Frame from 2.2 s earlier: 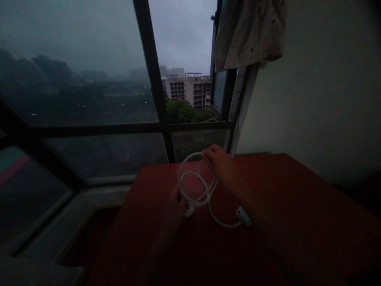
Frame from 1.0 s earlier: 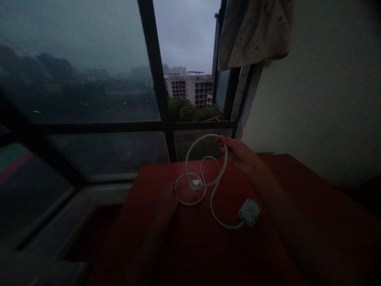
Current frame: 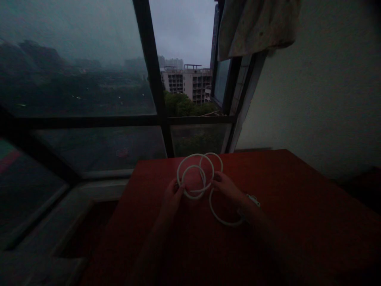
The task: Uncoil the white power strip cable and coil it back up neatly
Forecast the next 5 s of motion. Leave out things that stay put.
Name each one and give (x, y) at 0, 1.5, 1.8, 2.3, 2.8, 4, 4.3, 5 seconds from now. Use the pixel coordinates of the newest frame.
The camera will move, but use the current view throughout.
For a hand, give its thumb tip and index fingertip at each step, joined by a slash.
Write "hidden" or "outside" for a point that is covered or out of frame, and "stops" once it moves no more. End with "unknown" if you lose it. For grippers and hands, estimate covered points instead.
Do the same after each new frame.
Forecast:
white power strip with cable: (207, 187) (198, 194) (199, 195) (202, 195) (202, 196) (198, 206) (197, 205) (191, 209)
left hand: (185, 184)/(184, 180) (179, 200)/(175, 188) (173, 196)/(163, 183) (176, 222)/(176, 220) (179, 213)/(175, 208) unknown
right hand: (210, 181)/(210, 177) (194, 213)/(194, 212) (198, 209)/(196, 216) (202, 214)/(199, 220) (211, 209)/(207, 213) (179, 254)/(163, 232) (178, 281)/(171, 229) (198, 213)/(190, 206)

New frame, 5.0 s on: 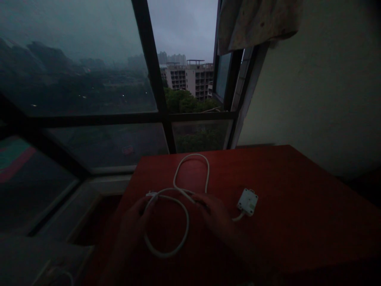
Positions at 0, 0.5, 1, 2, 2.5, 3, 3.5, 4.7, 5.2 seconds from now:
white power strip with cable: (190, 203) (192, 204) (191, 203) (203, 197) (206, 195) stops
left hand: (157, 203)/(156, 197) (166, 201)/(160, 193) (162, 200)/(158, 192) (173, 197)/(174, 187) (180, 196)/(181, 185) (178, 195)/(176, 184) (179, 194)/(177, 185) (179, 193)/(174, 183) (178, 195)/(175, 186)
right hand: (198, 206)/(189, 199) (181, 241)/(165, 229) (239, 209)/(233, 209) unknown

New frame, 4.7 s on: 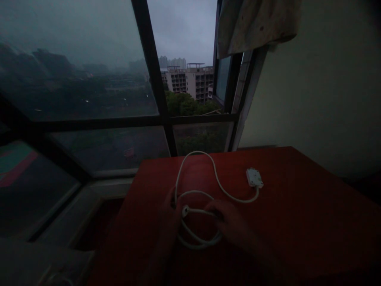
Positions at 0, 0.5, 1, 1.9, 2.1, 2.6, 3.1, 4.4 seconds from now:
left hand: (181, 196)/(176, 187) (180, 199)/(177, 190) (166, 202)/(167, 193) (167, 199)/(167, 194) (168, 196)/(169, 190) (167, 182)/(168, 179) (170, 183)/(171, 180) (170, 182)/(171, 180)
right hand: (219, 221)/(205, 214) (220, 208)/(218, 197) (236, 188)/(235, 179) (215, 188)/(210, 183) (214, 191)/(209, 186) stops

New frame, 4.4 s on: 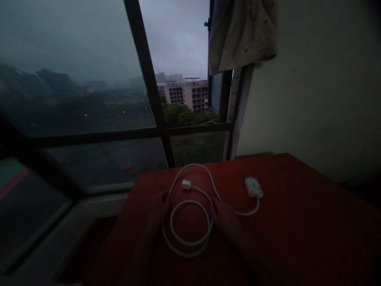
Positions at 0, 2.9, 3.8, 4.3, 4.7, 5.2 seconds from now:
white power strip with cable: (204, 210) (208, 217) (201, 219) (205, 217) (201, 220) (201, 220)
left hand: (168, 196)/(169, 193) (192, 240)/(195, 245) (177, 231)/(178, 232) (181, 224)/(178, 227) (174, 238)/(170, 234) (174, 235)/(172, 229)
right hand: (213, 206)/(209, 200) (221, 207)/(219, 210) (206, 226)/(205, 205) (209, 212)/(208, 218) (204, 215)/(202, 220) (205, 210)/(205, 221)

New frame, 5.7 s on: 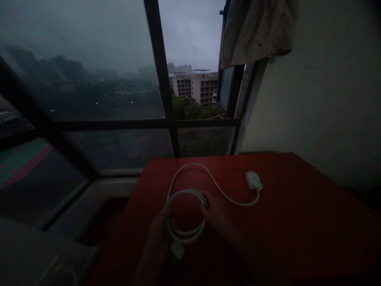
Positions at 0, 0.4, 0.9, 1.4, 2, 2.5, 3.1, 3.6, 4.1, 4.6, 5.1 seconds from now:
white power strip with cable: (199, 204) (202, 203) (201, 201) (197, 203) (186, 193) (199, 197) (204, 202) (193, 200) (194, 204) (191, 206) (189, 207)
left hand: (172, 212)/(170, 212) (179, 211)/(175, 214) (176, 210)/(176, 210) (172, 209)/(171, 220) (149, 188)/(148, 197) (186, 185)/(183, 193) (187, 190)/(195, 201) (168, 196)/(170, 203) (168, 192)/(168, 201) (168, 192)/(167, 200) (170, 196)/(171, 194)
right hand: (199, 203)/(197, 194) (205, 199)/(202, 201) (200, 189)/(195, 189) (195, 192)/(191, 190) (218, 209)/(211, 205) (210, 216)/(205, 217) (201, 179)/(200, 175) (216, 180)/(217, 183) (213, 192)/(211, 195) (208, 201)/(208, 201) (205, 207)/(206, 195)

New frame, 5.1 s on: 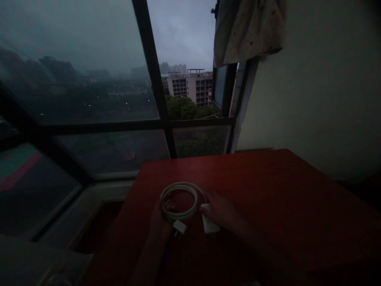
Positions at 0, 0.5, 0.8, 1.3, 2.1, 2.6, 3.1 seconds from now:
white power strip with cable: (187, 208) (183, 206) (183, 206) (183, 207) (211, 182) (226, 175) (225, 175)
left hand: (167, 198)/(168, 197) (170, 200)/(161, 192) (174, 206)/(167, 194) (162, 226)/(172, 212) (218, 198)/(219, 188) (232, 189)/(232, 180) (210, 184)/(212, 177)
right hand: (203, 208)/(203, 195) (198, 209)/(196, 196) (198, 211)/(197, 197) (204, 215)/(203, 202) (233, 186)/(233, 181) (244, 181)/(246, 176) (233, 176)/(231, 172)

